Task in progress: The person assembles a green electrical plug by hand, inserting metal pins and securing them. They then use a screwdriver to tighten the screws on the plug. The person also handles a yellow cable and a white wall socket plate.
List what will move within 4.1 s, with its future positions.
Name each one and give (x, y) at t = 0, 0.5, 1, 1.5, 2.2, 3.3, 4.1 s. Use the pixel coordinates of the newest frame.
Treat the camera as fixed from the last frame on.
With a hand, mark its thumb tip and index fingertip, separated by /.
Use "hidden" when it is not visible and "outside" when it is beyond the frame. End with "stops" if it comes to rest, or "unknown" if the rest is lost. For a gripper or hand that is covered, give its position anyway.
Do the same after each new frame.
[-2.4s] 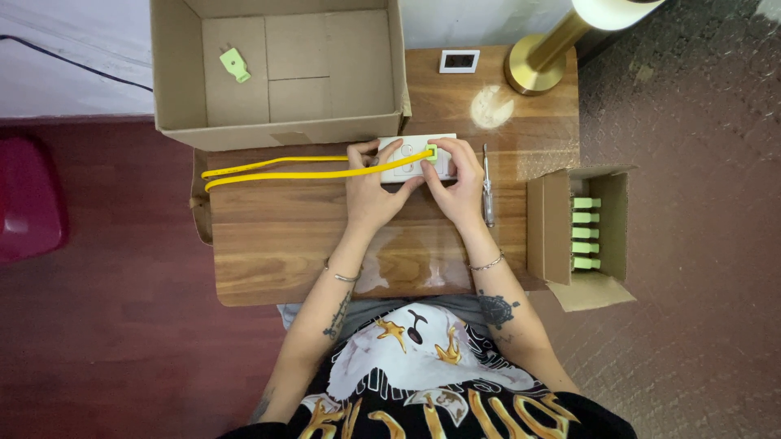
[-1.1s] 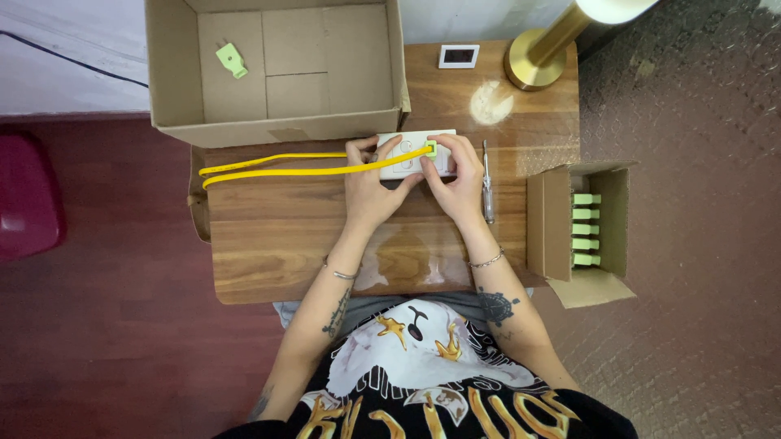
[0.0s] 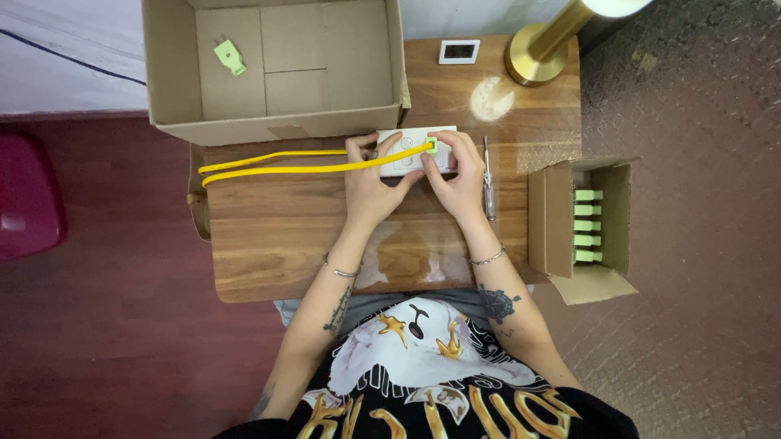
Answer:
right hand: (423, 153)/(430, 135) (424, 154)/(431, 135) (425, 154)/(430, 135) (424, 154)/(431, 135) outside/(478, 427) (423, 212)/(428, 190) (425, 158)/(430, 132)

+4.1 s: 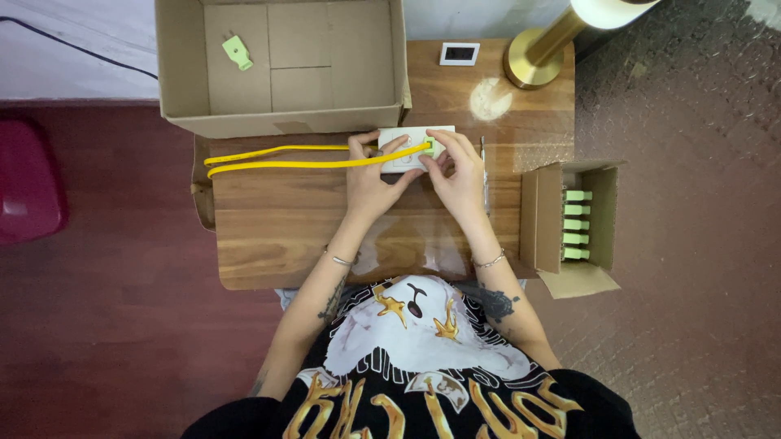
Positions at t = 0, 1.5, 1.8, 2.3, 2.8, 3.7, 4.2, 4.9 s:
left hand: (422, 172)/(406, 137) (423, 171)/(408, 137) (421, 171)/(408, 137) (421, 170)/(408, 138) (423, 171)/(410, 139) (416, 175)/(409, 157) (416, 179)/(412, 155) (426, 171)/(409, 130)

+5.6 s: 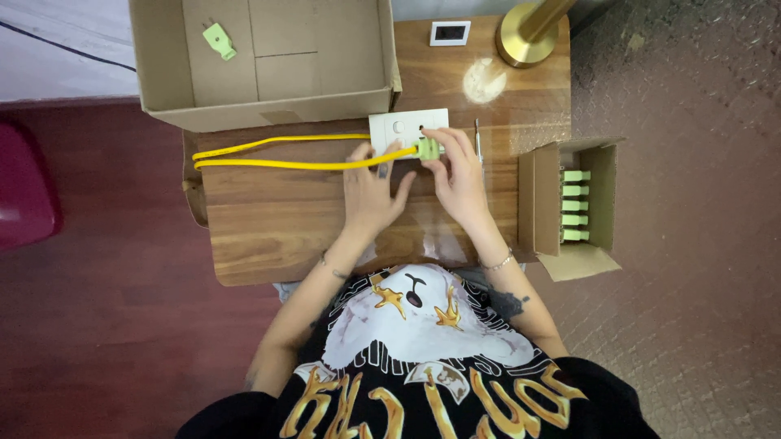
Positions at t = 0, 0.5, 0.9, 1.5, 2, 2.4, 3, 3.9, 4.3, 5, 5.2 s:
green plug body: (427, 149) (417, 191) (421, 190) (419, 188) stops
yellow cable: (289, 165) (285, 181) stops
clear-handled screwdriver: (478, 155) (478, 155) (478, 155) (479, 158) (477, 163) (445, 175) (437, 174) (429, 183) stops
left hand: (411, 174)/(398, 143) (413, 207)/(411, 202) (414, 198)/(414, 185) stops
right hand: (425, 158)/(422, 134) (418, 202)/(416, 184) (443, 189)/(440, 170) (475, 174)/(489, 175) (475, 167)/(487, 162) (429, 174)/(442, 172) (420, 174)/(436, 171) (425, 193)/(417, 170) (426, 185)/(417, 181) (428, 185)/(416, 181) (428, 186)/(412, 171)

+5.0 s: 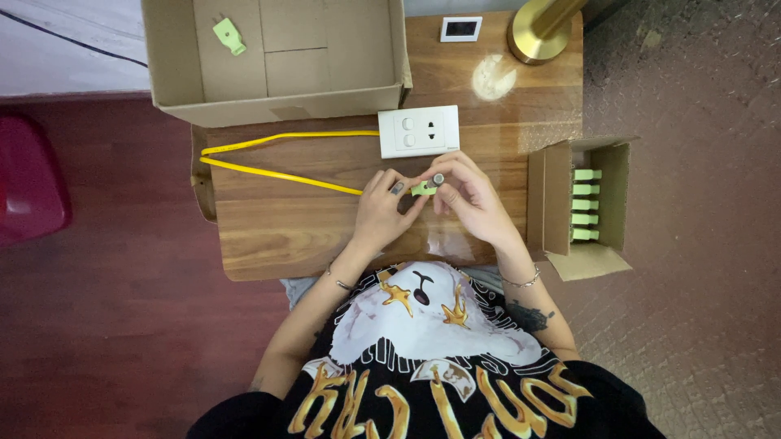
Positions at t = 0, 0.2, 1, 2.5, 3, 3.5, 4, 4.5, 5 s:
clear-handled screwdriver: (434, 182) (435, 181) (437, 189) (435, 185) (433, 180) (481, 176) (489, 147) stops
right hand: (438, 183)/(425, 179) (438, 185)/(422, 169) (421, 204)/(433, 174) (419, 201)/(432, 170) (428, 183)/(424, 168) (477, 176)/(479, 165) (489, 167)/(492, 163) (457, 182)/(450, 175) (457, 178)/(450, 173)

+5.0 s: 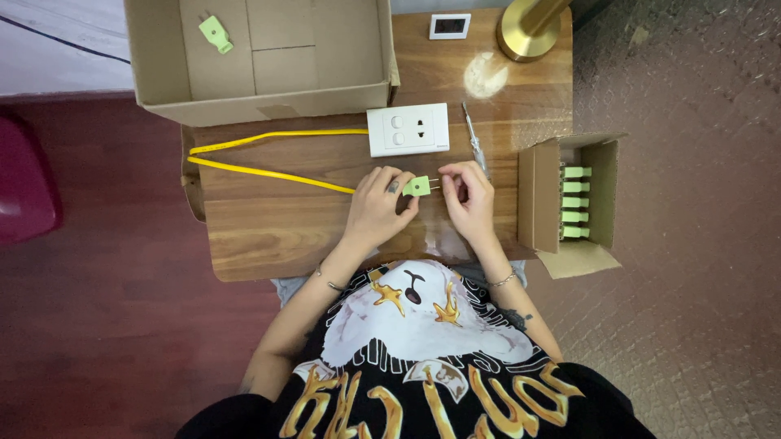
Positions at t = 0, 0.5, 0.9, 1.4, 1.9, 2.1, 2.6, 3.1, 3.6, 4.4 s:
green plug cover: hidden hidden hidden (419, 187) (427, 176) (424, 178) (419, 178) (437, 164) stops
left hand: (413, 201)/(412, 180) (412, 210)/(412, 188) (393, 204)/(397, 192) (392, 204)/(395, 199) stops
right hand: (447, 176)/(441, 171) (423, 208)/(420, 187) (422, 209)/(417, 189) (427, 199)/(424, 178) (436, 183)/(430, 172) (436, 183)/(429, 176) (434, 182)/(422, 176) (445, 175)/(438, 169) (434, 192)/(433, 191) (443, 186)/(441, 186)

